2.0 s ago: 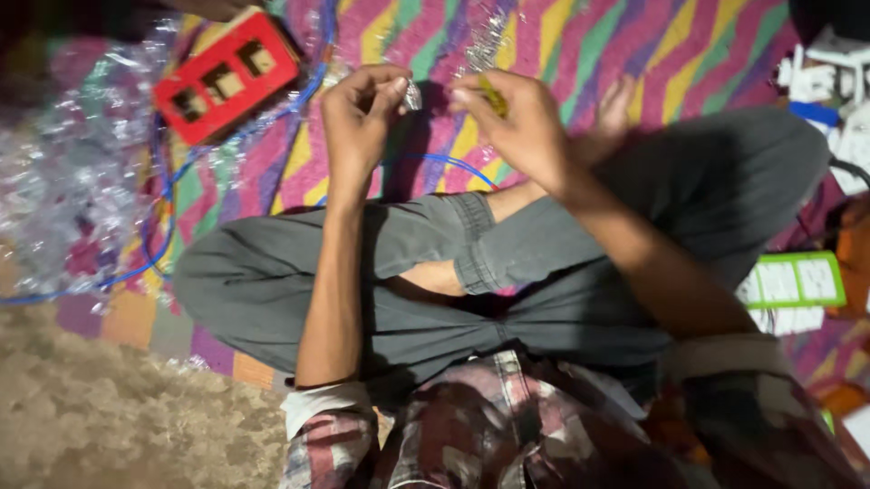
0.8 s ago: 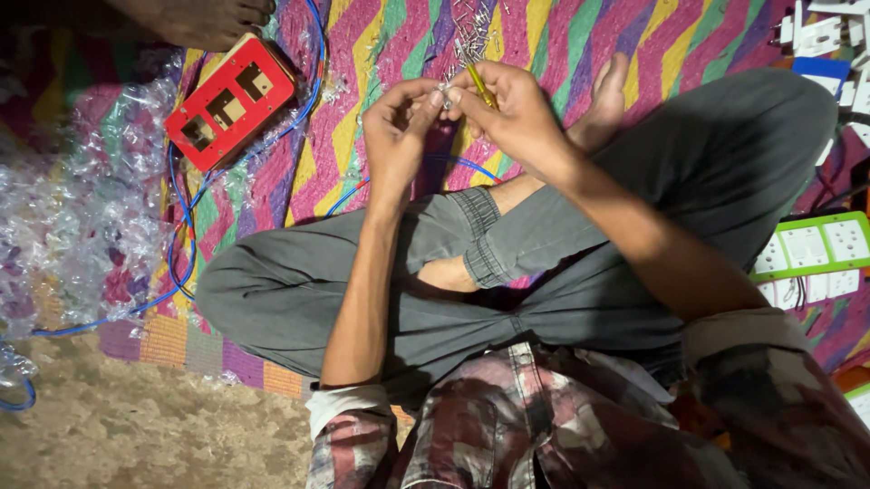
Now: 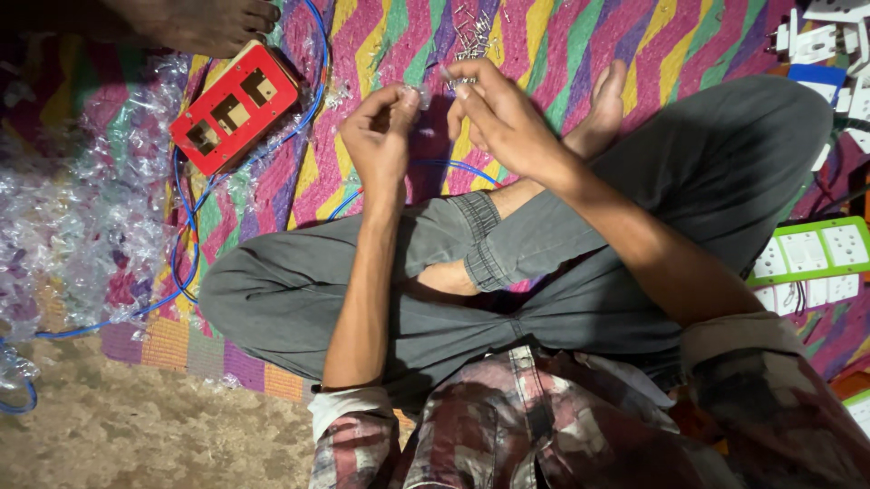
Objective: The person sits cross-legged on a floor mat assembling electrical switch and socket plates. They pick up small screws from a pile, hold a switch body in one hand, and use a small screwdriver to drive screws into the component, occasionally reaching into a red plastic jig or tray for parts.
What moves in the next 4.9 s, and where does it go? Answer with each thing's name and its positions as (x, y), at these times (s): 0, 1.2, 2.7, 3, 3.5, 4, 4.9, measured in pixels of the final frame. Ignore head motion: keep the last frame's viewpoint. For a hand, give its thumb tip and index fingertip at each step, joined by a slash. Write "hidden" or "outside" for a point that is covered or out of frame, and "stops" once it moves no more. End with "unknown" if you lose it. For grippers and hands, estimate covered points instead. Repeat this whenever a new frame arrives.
yellow screwdriver: hidden hidden (467, 97) (487, 93) (483, 101) (472, 107) (530, 71)
small clear screw packet: (419, 96) (434, 128) (444, 124) (450, 116) (448, 114) (440, 116) (436, 123)
left hand: (413, 95)/(411, 89) (429, 123)/(428, 116) (439, 128)/(442, 119) (447, 123)/(454, 121) (442, 114)/(447, 110) (431, 115)/(434, 118) (424, 119)/(421, 117)
right hand: (460, 94)/(446, 79) (492, 55)/(496, 33) (456, 102)/(460, 90) (458, 92)/(465, 80) (456, 110)/(449, 101) (449, 121)/(444, 117) (495, 85)/(496, 79)

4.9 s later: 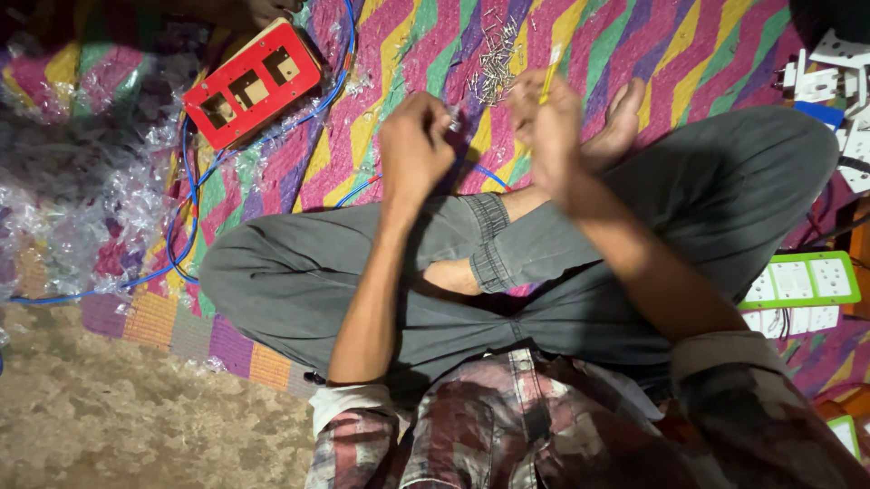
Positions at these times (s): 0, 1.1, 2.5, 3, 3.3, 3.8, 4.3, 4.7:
yellow screwdriver: (548, 82) (519, 70) (500, 109) (496, 111) (503, 107) hidden hidden hidden
small clear screw packet: hidden hidden (462, 119) (472, 104) (463, 109) stops
left hand: (441, 117)/(438, 115) (360, 75)/(359, 64) (453, 113)/(450, 109) (467, 113)/(465, 104) (456, 111)/(454, 108) (443, 105)/(443, 103) (437, 104)/(439, 96) (449, 102)/(447, 99)
right hand: (512, 92)/(514, 86) (501, 79)/(488, 74) (466, 117)/(465, 115) (478, 110)/(485, 100) (471, 105)/(473, 98) (488, 94)/(477, 92) (470, 119)/(455, 96) (464, 118)/(457, 114)

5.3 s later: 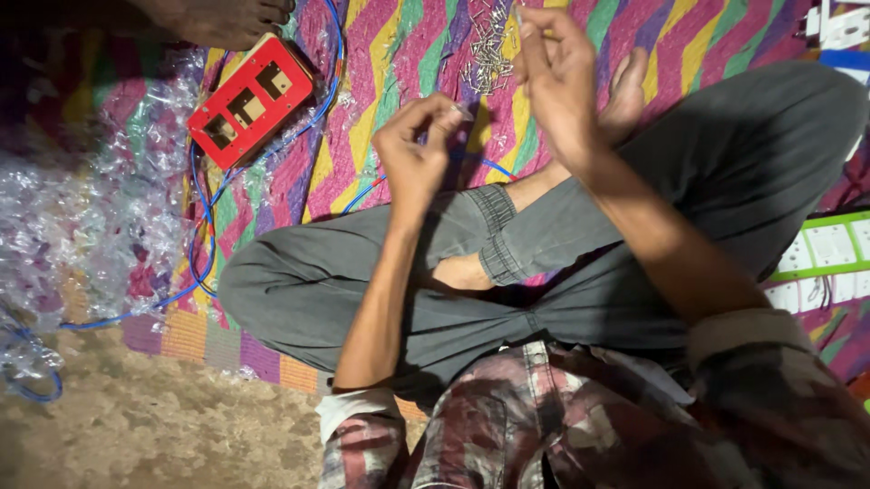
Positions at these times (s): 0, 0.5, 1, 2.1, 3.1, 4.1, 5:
yellow screwdriver: hidden (493, 96) (469, 102) (480, 99) (493, 100) (487, 105) (502, 88)
small clear screw packet: (462, 114) (450, 103) (451, 108) (456, 118) (450, 109) (448, 111) (429, 102)
left hand: (454, 111)/(453, 107) (440, 99)/(443, 94) (444, 103)/(443, 100) (457, 114)/(464, 113) (447, 104)/(445, 103) (443, 101)/(444, 107) (423, 90)/(426, 99)
right hand: (524, 25)/(516, 19) (460, 102)/(466, 87) (462, 108)/(469, 85) (462, 97)/(471, 87) (457, 114)/(457, 98) (451, 109)/(456, 111) (476, 89)/(483, 89)

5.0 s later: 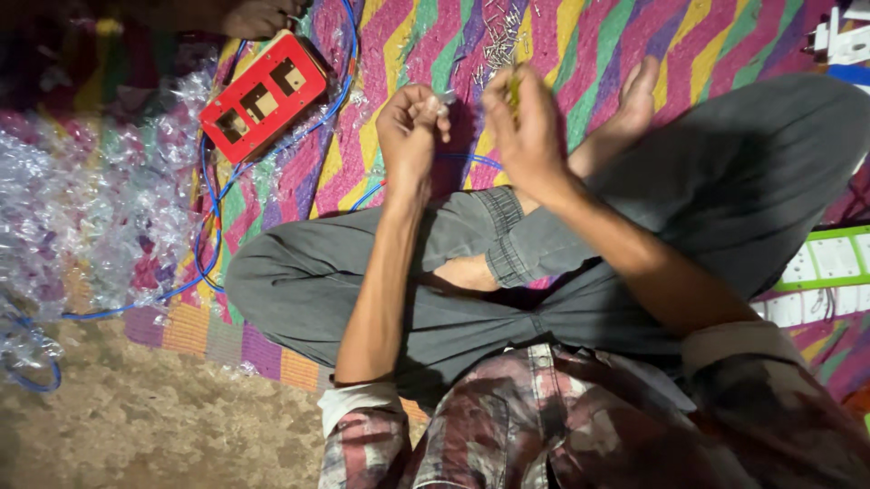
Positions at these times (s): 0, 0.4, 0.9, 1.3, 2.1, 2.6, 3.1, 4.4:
yellow screwdriver: (514, 92) (506, 95) (499, 107) (499, 102) (507, 86) (508, 75) (506, 73) (508, 106)
small clear screw packet: (439, 105) (457, 102) (462, 102) (461, 101) (467, 87) (470, 85) hidden (469, 104)
left hand: (434, 92)/(437, 101) (445, 92)/(440, 93) (448, 97)/(439, 99) (454, 90)/(430, 97) (462, 95)/(452, 81) (461, 84)/(469, 85) (466, 102)/(472, 82) (458, 108)/(464, 103)
right hand: (488, 92)/(495, 93) (474, 104)/(473, 101) (467, 113)/(483, 111) (461, 113)/(476, 104) (475, 91)/(483, 86) (476, 83)/(474, 82) (488, 80)/(485, 78) (475, 114)/(475, 104)

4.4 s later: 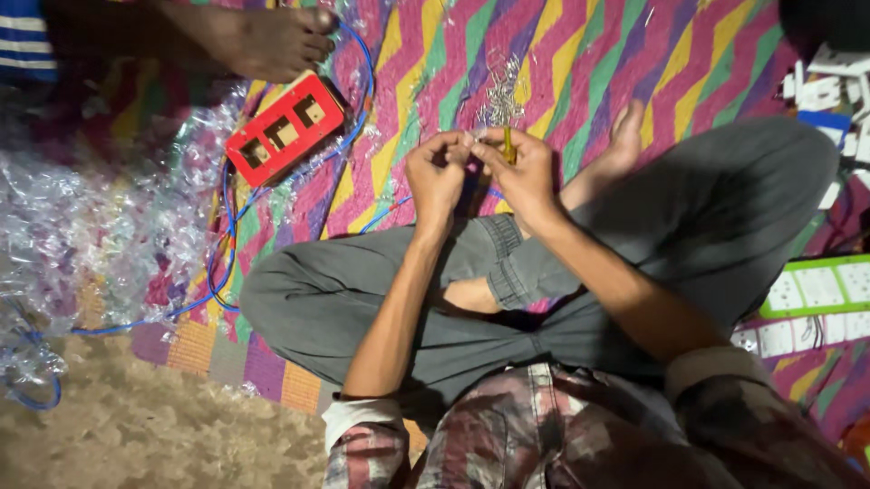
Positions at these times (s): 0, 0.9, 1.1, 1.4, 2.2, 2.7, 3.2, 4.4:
yellow screwdriver: (508, 143) (553, 104) (570, 90) (630, 55) (514, 122) (517, 150) (517, 163) hidden
small clear screw packet: hidden hidden hidden hidden hidden (458, 159) (480, 170) (464, 148)
left hand: (462, 144)/(468, 139) (390, 131)/(378, 139) (292, 133)/(284, 148) (221, 144)/(178, 147) (384, 114)/(362, 111) (449, 159)/(457, 159) (468, 167)/(471, 162) (450, 152)/(451, 148)
right hand: (477, 149)/(478, 140) (530, 99)/(525, 91) (550, 80)/(542, 69) (605, 50)/(590, 43) (495, 123)/(495, 112) (492, 159)/(484, 144) (487, 171)/(483, 162) (494, 145)/(476, 137)

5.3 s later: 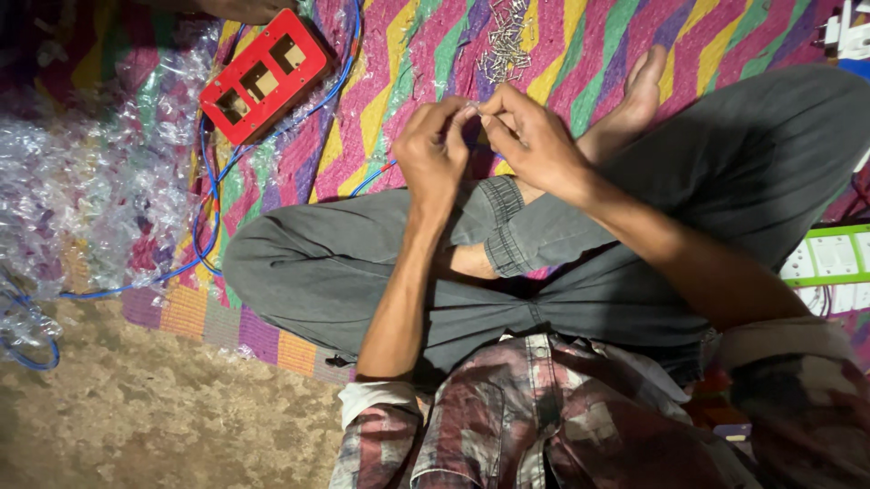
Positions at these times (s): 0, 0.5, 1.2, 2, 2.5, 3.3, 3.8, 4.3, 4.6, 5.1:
yellow screwdriver: hidden hidden (641, 21) (506, 119) (506, 120) (506, 124) (502, 142) (506, 146) (512, 126) (500, 118)
small clear screw packet: (476, 109) (465, 107) (481, 165) (464, 129) (470, 127) (466, 132) (470, 129) (467, 129) (465, 112) (454, 121)
left hand: (460, 112)/(462, 101) (457, 112)/(460, 102) (476, 157)/(483, 158) (457, 130)/(455, 130) (458, 125)/(456, 124) (464, 123)/(463, 123) (472, 119)/(472, 119) (467, 123)/(470, 123) (456, 117)/(459, 115) (450, 119)/(450, 124)
right hand: (486, 124)/(486, 120) (511, 83)/(501, 59) outside/(601, 11) (471, 133)/(465, 131) (480, 122)/(474, 124) (470, 136)/(470, 128) (473, 133)/(475, 123) (475, 134)/(474, 124) (480, 119)/(480, 104) (467, 122)/(463, 114)

